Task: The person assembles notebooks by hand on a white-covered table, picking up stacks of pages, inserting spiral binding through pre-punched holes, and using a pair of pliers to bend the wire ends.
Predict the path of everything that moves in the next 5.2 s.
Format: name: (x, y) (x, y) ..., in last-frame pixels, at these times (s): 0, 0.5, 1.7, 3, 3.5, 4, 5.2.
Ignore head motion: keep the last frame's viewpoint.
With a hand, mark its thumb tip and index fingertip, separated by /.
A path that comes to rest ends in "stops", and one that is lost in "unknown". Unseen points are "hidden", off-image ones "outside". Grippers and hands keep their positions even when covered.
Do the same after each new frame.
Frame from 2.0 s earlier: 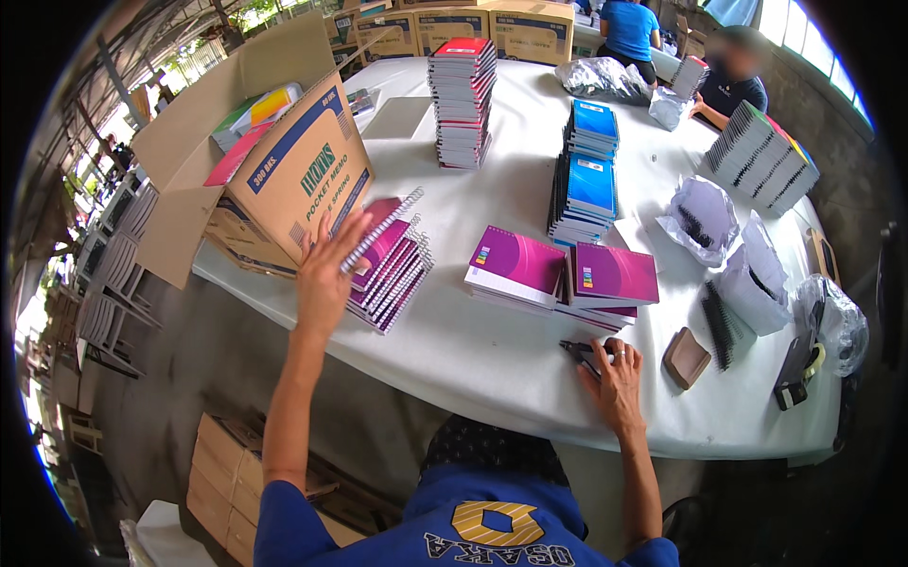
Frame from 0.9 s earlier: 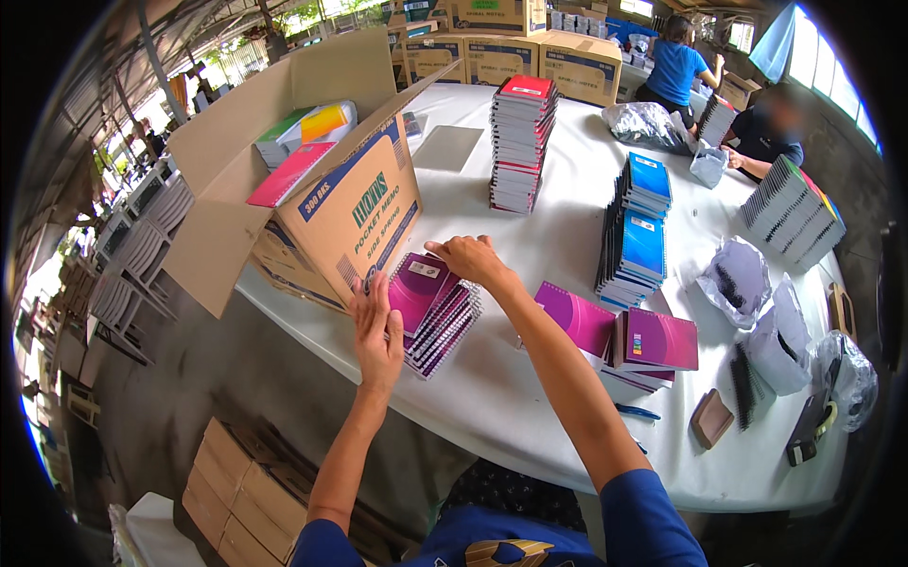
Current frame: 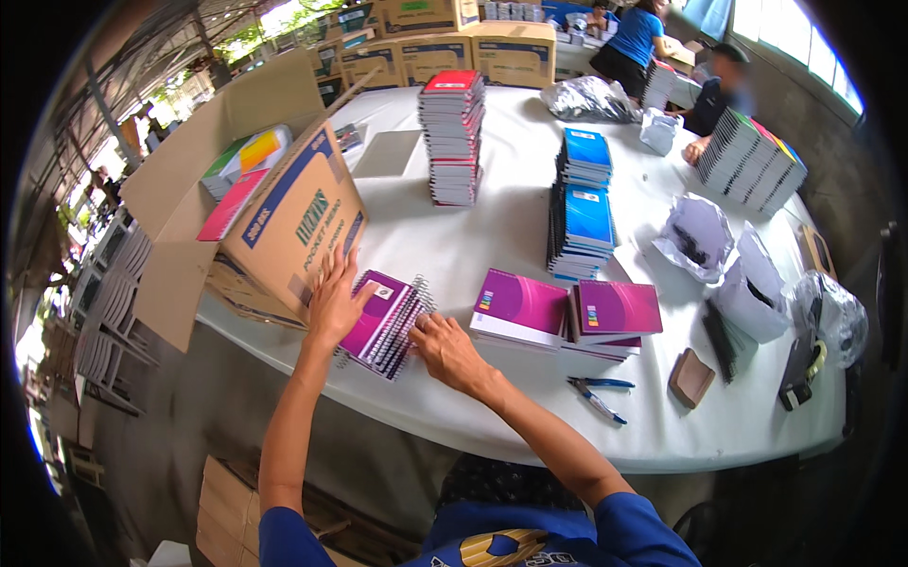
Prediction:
purple notebook: (521, 302) (510, 327) (575, 404) (575, 406) (546, 414) (571, 421) (550, 414)
brown curved block: (691, 378) (691, 378) (691, 378) (691, 378) (691, 378) (610, 413) (587, 416)
black spiral wire coil: hidden hidden hidden (598, 404) (590, 430) hidden (599, 441)
left hand: (377, 295)/(364, 266) (493, 365)/(522, 324) (555, 415)/(578, 377) (567, 408)/(591, 371) (561, 433)/(587, 407) (556, 427)/(584, 373) (545, 434)/(568, 369)
right hand: (408, 352)/(404, 340) (531, 400)/(516, 403) (633, 378)/(632, 358) (602, 413)/(598, 403) (610, 425)/(609, 411) (624, 426)/(599, 407) (602, 421)/(574, 398)

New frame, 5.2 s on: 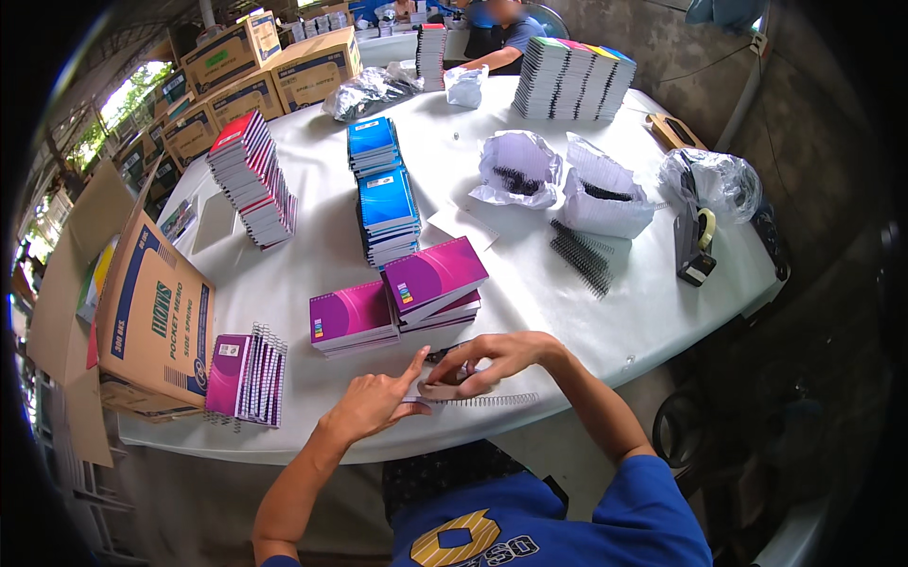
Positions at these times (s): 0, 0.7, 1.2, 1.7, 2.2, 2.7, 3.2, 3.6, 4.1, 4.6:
purple notebook: (407, 397) (396, 396) (407, 389) (415, 391) (416, 389) (428, 384) (435, 391) (410, 383) (394, 394) (394, 388)
blue-handled pliers: (441, 356) (441, 356) (441, 356) (441, 356) (441, 356) (441, 356) (441, 356) (441, 356) (441, 356) (445, 396)
brown curved block: (450, 384) (436, 379) (441, 365) (438, 367) (441, 367) (444, 367) (442, 358) (496, 330) (554, 293) (567, 293)
black spiral wire coil: (481, 401) (460, 419) (458, 391) (453, 384) (451, 384) (456, 387) (450, 390) (414, 380) (416, 397) (415, 387)
left hand: (429, 415)/(421, 347) (403, 408)/(408, 344) (413, 397)/(407, 346) (411, 402)/(411, 352) (414, 400)/(403, 333) (420, 388)/(388, 330) (423, 389)/(403, 339) (395, 401)/(397, 366) (422, 428)/(399, 389) (424, 417)/(401, 381)
right hand: (462, 384)/(435, 372) (447, 388)/(423, 374) (448, 378)/(417, 362) (449, 381)/(423, 369) (452, 372)/(422, 362) (455, 373)/(430, 360) (463, 369)/(439, 348) (502, 353)/(496, 317) (539, 323)/(544, 286) (464, 403)/(465, 372)

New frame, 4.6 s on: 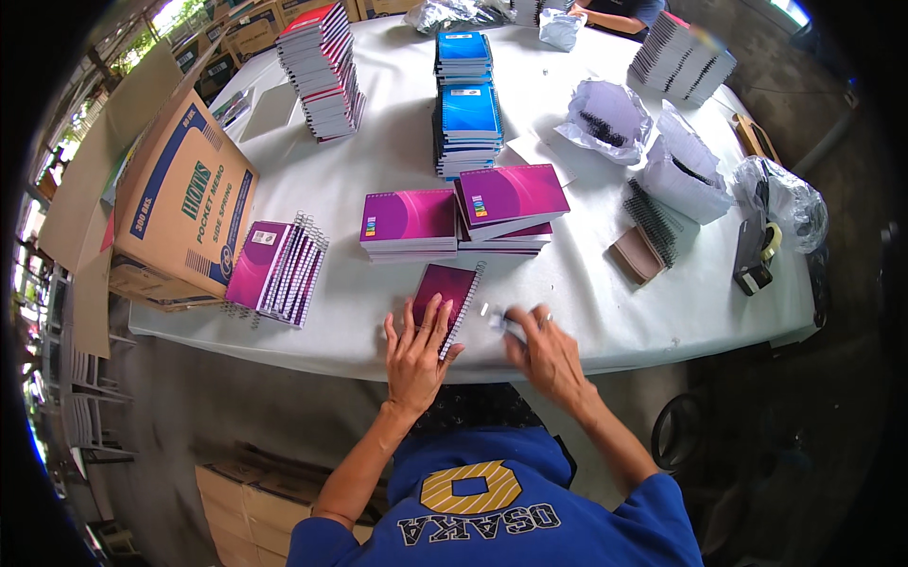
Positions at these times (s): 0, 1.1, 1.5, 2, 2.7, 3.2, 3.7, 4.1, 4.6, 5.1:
purple notebook: (441, 306) (268, 256) (261, 258) stops
purple notebook: (409, 215) (409, 215) (416, 218) (429, 288) (460, 314) (451, 321) (454, 316) stops
blue-handled pliers: (508, 326) (506, 283) (508, 273) (516, 271) stops
black spiral wire coil: (463, 310) (288, 261) (283, 265) hidden hidden hidden hidden hidden hidden hidden
black spiral wire coil: hidden hidden hidden hidden hidden (644, 195) (607, 229) (538, 305) (548, 301) (558, 314)
left hand: (464, 344)/(450, 300) (279, 304)/(271, 247) (433, 261)/(433, 200) (427, 311)/(453, 279) (462, 326)/(430, 259) (491, 329)/(509, 287) (498, 322)/(505, 275) (497, 322)/(509, 275) (489, 323)/(502, 280) (498, 325)/(519, 283)
right hand: (510, 340)/(519, 307) (510, 298)/(518, 266) (511, 295)/(521, 256) (489, 293)/(482, 290) (485, 324)/(482, 308) (634, 215)/(635, 212) (606, 242)/(598, 223) (520, 314)/(518, 298) (521, 311)/(512, 297) (518, 320)/(519, 308)

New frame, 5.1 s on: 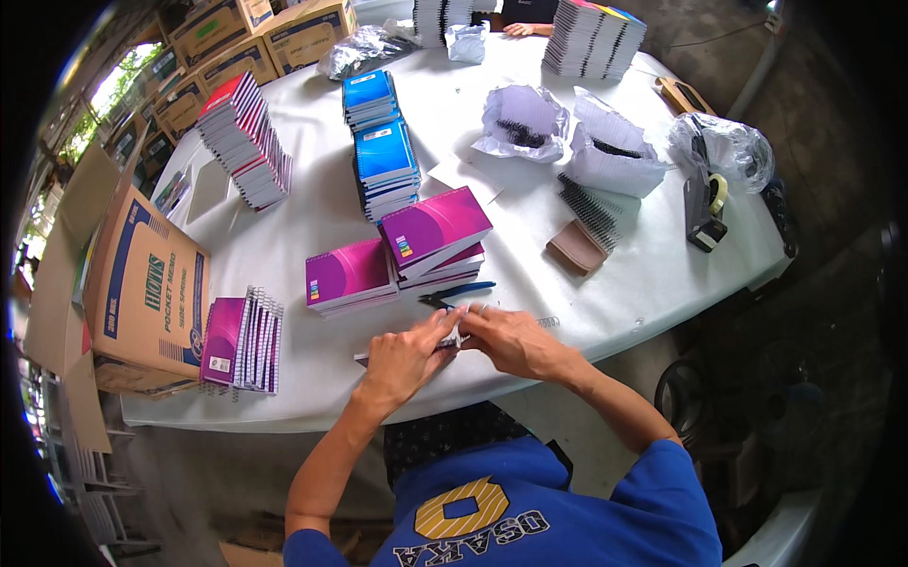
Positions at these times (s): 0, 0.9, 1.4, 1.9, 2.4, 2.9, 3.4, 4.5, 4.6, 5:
purple notebook: (407, 352) (433, 362) (430, 362) (426, 361) (416, 356) (423, 359) (427, 357) (376, 346) stops
blue-handled pliers: (451, 296) (451, 296) (451, 296) (451, 296) (451, 296) (451, 296) (451, 296) (457, 302) (459, 308) (430, 383)
brown curved block: (576, 248) (471, 334) (457, 336) (451, 346) (446, 335) (445, 332) (434, 340) (543, 259) stops
black spiral wire coil: (504, 329) (503, 348) (504, 353) (502, 346) (461, 358) (471, 351) (452, 354) (400, 342) stops
left hand: (450, 353)/(459, 309) (440, 376)/(429, 302) (440, 376)/(427, 294) (440, 377)/(424, 292) (431, 370)/(416, 290) (422, 361)/(378, 292) (422, 361)/(384, 299) (409, 369)/(390, 337) (407, 368)/(387, 338) (405, 368)/(379, 336)
right hand: (465, 344)/(464, 333) (492, 351)/(463, 339) (474, 349)/(445, 333) (479, 347)/(448, 334) (470, 343)/(448, 328) (467, 338)/(448, 326) (463, 341)/(439, 330) (475, 322)/(465, 291) (471, 331)/(461, 301) (437, 401)/(420, 373)

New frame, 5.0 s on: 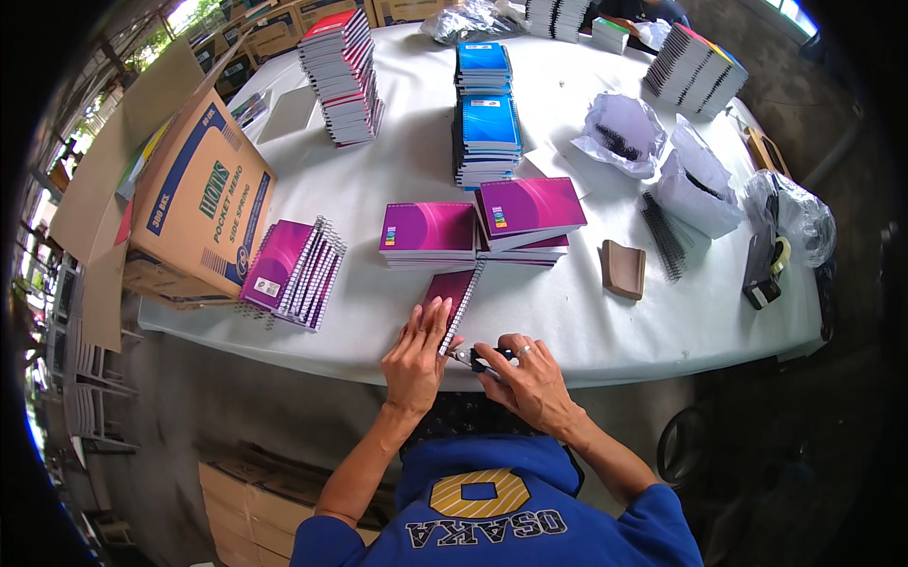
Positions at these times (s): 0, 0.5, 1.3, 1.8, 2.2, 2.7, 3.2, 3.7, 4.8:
purple notebook: (448, 303) (415, 300) (264, 276) (278, 261) (279, 261) (269, 263) stops
purple notebook: (427, 227) (427, 227) (427, 227) (427, 227) (427, 227) (427, 243) (455, 322) (460, 326) (453, 321)
blue-handled pliers: (485, 359) (506, 302) (518, 287) stops
black spiral wire coil: (463, 306) (427, 301) (292, 274) (309, 266) (306, 264) hidden hidden hidden hidden
left hand: (461, 338)/(447, 299) (427, 329)/(407, 281) (267, 248)/(267, 225) (283, 221)/(282, 183) (284, 233)/(287, 226) (355, 282)/(364, 266) (431, 329)/(432, 277) (496, 335)/(487, 269) (487, 325)/(499, 281)
right hand: (486, 378)/(480, 346) (498, 322)/(496, 291) (327, 288)/(316, 276) (320, 253)/(331, 249) (311, 272)/(309, 263) (441, 281)/(415, 250) (477, 325)/(477, 306) (499, 320)/(499, 299) (515, 318)/(511, 304)

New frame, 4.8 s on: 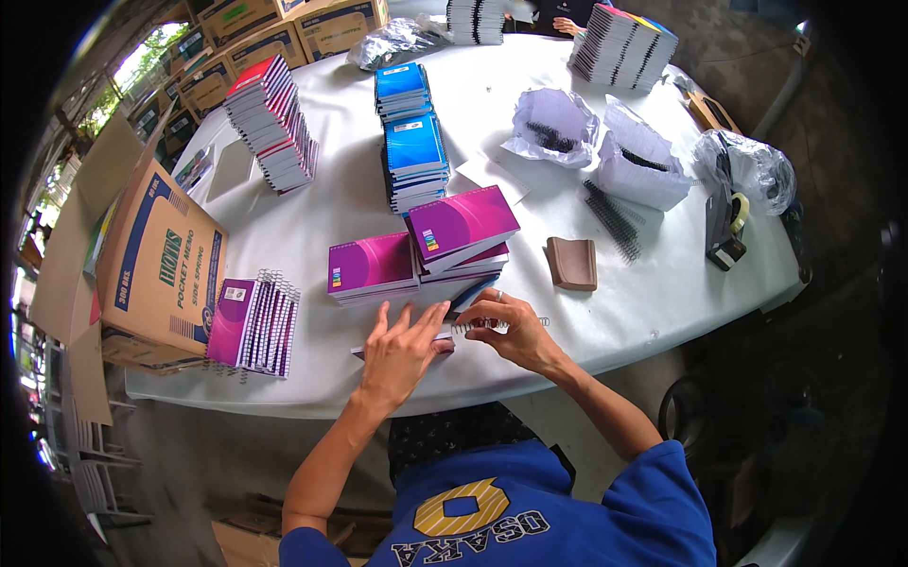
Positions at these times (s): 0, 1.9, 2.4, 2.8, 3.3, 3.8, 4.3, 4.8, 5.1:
purple notebook: (406, 349) (443, 358) (435, 356) (427, 354) (430, 352) (424, 344) (415, 333) (417, 330) (411, 337)
blue-handled pliers: (471, 296) (471, 296) (471, 296) (471, 296) (471, 296) (471, 296) (487, 324) (438, 379) (439, 392)
brown curved block: (572, 264) (472, 332) (461, 343) (453, 329) (428, 330) (575, 266) (568, 273) stops
black spiral wire coil: (497, 323) (497, 356) (463, 357) (468, 349) (445, 354) (426, 332) (425, 334) (425, 330) (418, 336)
left hand: (444, 346)/(446, 301) (452, 370)/(450, 298) (438, 368)/(433, 293) (424, 356)/(387, 282) (424, 356)/(386, 289) (402, 354)/(408, 317) (425, 369)/(408, 329) (425, 363)/(406, 323) (413, 366)/(397, 327)
right hand: (467, 334)/(461, 321) (496, 348)/(478, 332) (493, 354)/(465, 336) (480, 342)/(455, 330) (458, 342)/(441, 330) (569, 290)/(568, 264) (490, 341)/(481, 312) (451, 397)/(433, 367) (448, 391)/(430, 376)

